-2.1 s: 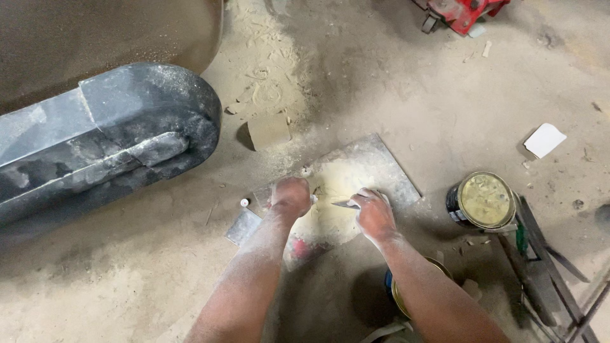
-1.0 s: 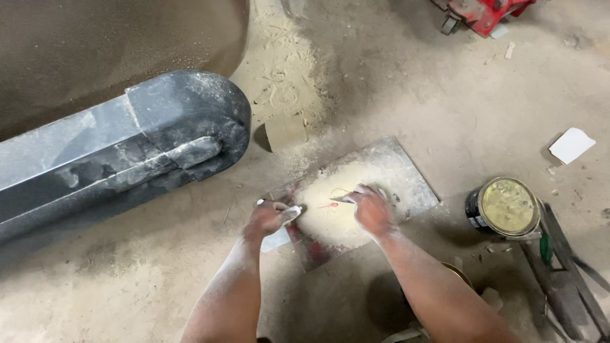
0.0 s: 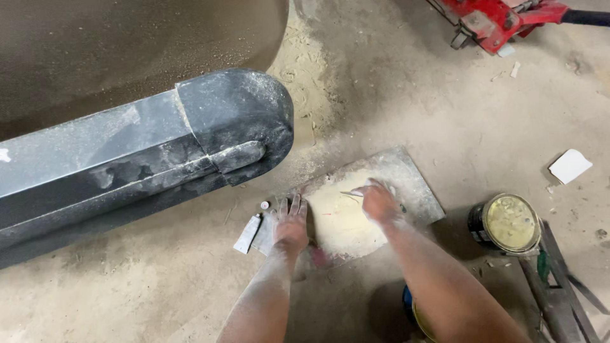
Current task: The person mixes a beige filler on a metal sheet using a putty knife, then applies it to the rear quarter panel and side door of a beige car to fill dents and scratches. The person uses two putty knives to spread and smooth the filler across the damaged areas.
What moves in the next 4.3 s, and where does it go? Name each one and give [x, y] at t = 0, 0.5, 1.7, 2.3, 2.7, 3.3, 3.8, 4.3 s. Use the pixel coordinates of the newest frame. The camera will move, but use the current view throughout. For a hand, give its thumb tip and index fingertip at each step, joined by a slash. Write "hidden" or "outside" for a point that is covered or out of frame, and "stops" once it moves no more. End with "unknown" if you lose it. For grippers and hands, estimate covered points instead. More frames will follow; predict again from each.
flat metal putty knife: [355, 193] [355, 216] [355, 220] [347, 216] [352, 216] [347, 209] [370, 203] [350, 214]
right hand: [370, 198]/[354, 192] [365, 216]/[350, 220] [367, 229]/[353, 224] [361, 226]/[348, 222] [371, 217]/[356, 216] [359, 211]/[340, 208] [387, 213]/[365, 210] [364, 217]/[348, 217]

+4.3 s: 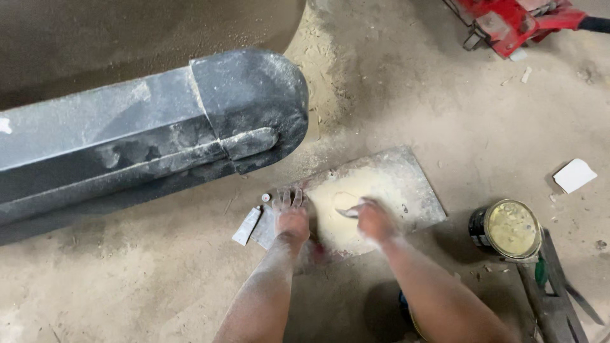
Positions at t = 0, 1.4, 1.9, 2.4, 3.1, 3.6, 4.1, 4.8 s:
flat metal putty knife: [350, 212] [342, 224] [346, 232] [347, 226] [351, 194] [365, 184] [341, 197] [360, 218]
right hand: [364, 215]/[348, 214] [355, 224]/[336, 226] [368, 234]/[350, 230] [362, 227]/[348, 222] [360, 202]/[348, 196] [373, 194]/[363, 186] [359, 201]/[342, 198] [375, 225]/[361, 217]

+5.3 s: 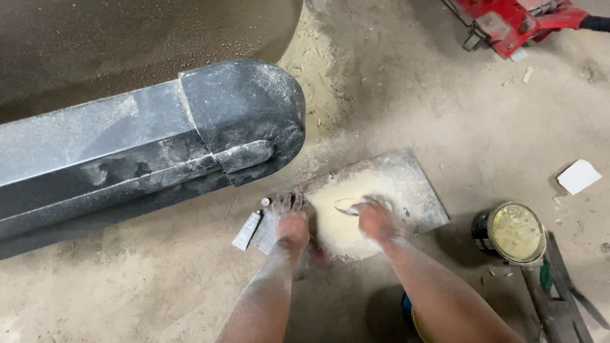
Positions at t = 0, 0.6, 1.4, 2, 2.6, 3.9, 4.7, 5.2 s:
flat metal putty knife: [351, 210] [359, 203] [343, 201] [345, 234] [366, 204] [339, 194] [377, 182] [382, 191]
flat metal putty knife: [265, 232] [265, 232] [249, 208] [277, 222] [292, 200] [326, 172] [323, 161] [313, 168]
left hand: [301, 223]/[304, 206] [286, 231]/[266, 203] [238, 215]/[235, 209] [272, 202]/[271, 202] [290, 192]/[285, 191] [325, 172]/[337, 171] [312, 145]/[323, 136] [297, 150]/[304, 142]
right hand: [363, 215]/[349, 207] [374, 213]/[361, 206] [362, 205]/[345, 201] [359, 239]/[348, 234] [380, 215]/[371, 202] [376, 191]/[358, 175] [394, 197]/[380, 183] [389, 199]/[382, 184]

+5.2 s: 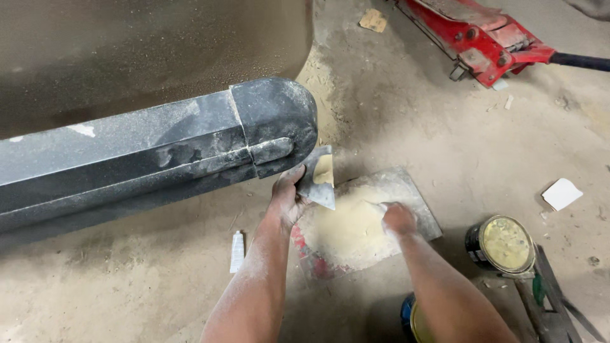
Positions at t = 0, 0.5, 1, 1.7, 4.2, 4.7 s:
flat metal putty knife: [380, 208] [370, 220] [344, 186] [360, 204] hidden hidden
flat metal putty knife: [317, 177] [321, 184] [336, 162] [316, 176] hidden hidden
left hand: [300, 166]/[307, 159] [304, 173]/[310, 173] [324, 164]/[338, 153] [293, 167]/[296, 168] unknown
right hand: [387, 215]/[380, 201] [370, 227]/[364, 216] [362, 201]/[345, 179] [364, 207]/[365, 205] unknown

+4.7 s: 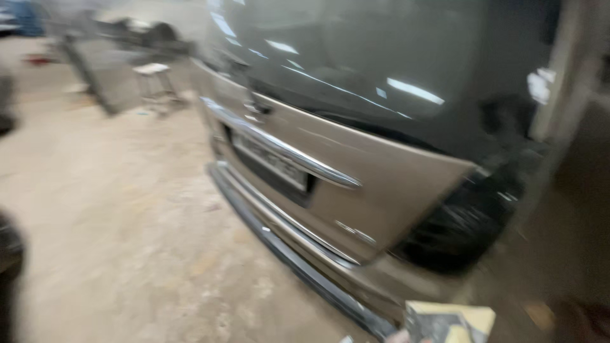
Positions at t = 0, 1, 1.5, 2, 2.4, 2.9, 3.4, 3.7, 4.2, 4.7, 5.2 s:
flat metal putty knife: hidden outside outside outside outside outside outside outside outside [595, 186] outside
flat metal putty knife: hidden outside outside outside [605, 179] [511, 126] [546, 177] [551, 175] [569, 204] [555, 174] [538, 177]
right hand: [432, 323]/[427, 313] outside outside outside outside outside outside outside outside [600, 192]/[599, 182] outside

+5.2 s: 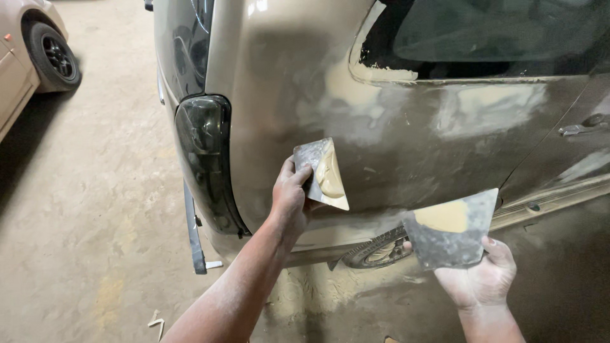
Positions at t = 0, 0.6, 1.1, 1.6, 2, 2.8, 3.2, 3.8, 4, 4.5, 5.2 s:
flat metal putty knife: [450, 230] [400, 192] [357, 182] [363, 211] [372, 205] [351, 189] [371, 185] [339, 228] [351, 209] [371, 198] [433, 190]
flat metal putty knife: [321, 173] [305, 161] [324, 170] [315, 181] [310, 189] [331, 196] [324, 196] [321, 180] [305, 155] [344, 195] [323, 163]
left hand: [308, 165]/[310, 154] [293, 155]/[294, 143] [309, 157]/[313, 143] [303, 169]/[307, 156] [297, 175]/[303, 164] [316, 181]/[321, 170] [309, 181]/[316, 169] [310, 163]/[313, 149] [294, 146]/[296, 133] [329, 182]/[337, 170] [310, 150]/[315, 140]
right hand: [488, 240]/[455, 199] [407, 207]/[407, 171] [373, 206]/[350, 180] [382, 229]/[353, 208] [376, 232]/[355, 211] [369, 213]/[349, 189] [388, 212]/[363, 185] [353, 244]/[327, 222] [372, 233]/[344, 209] [375, 230]/[357, 205] [449, 203]/[452, 167]

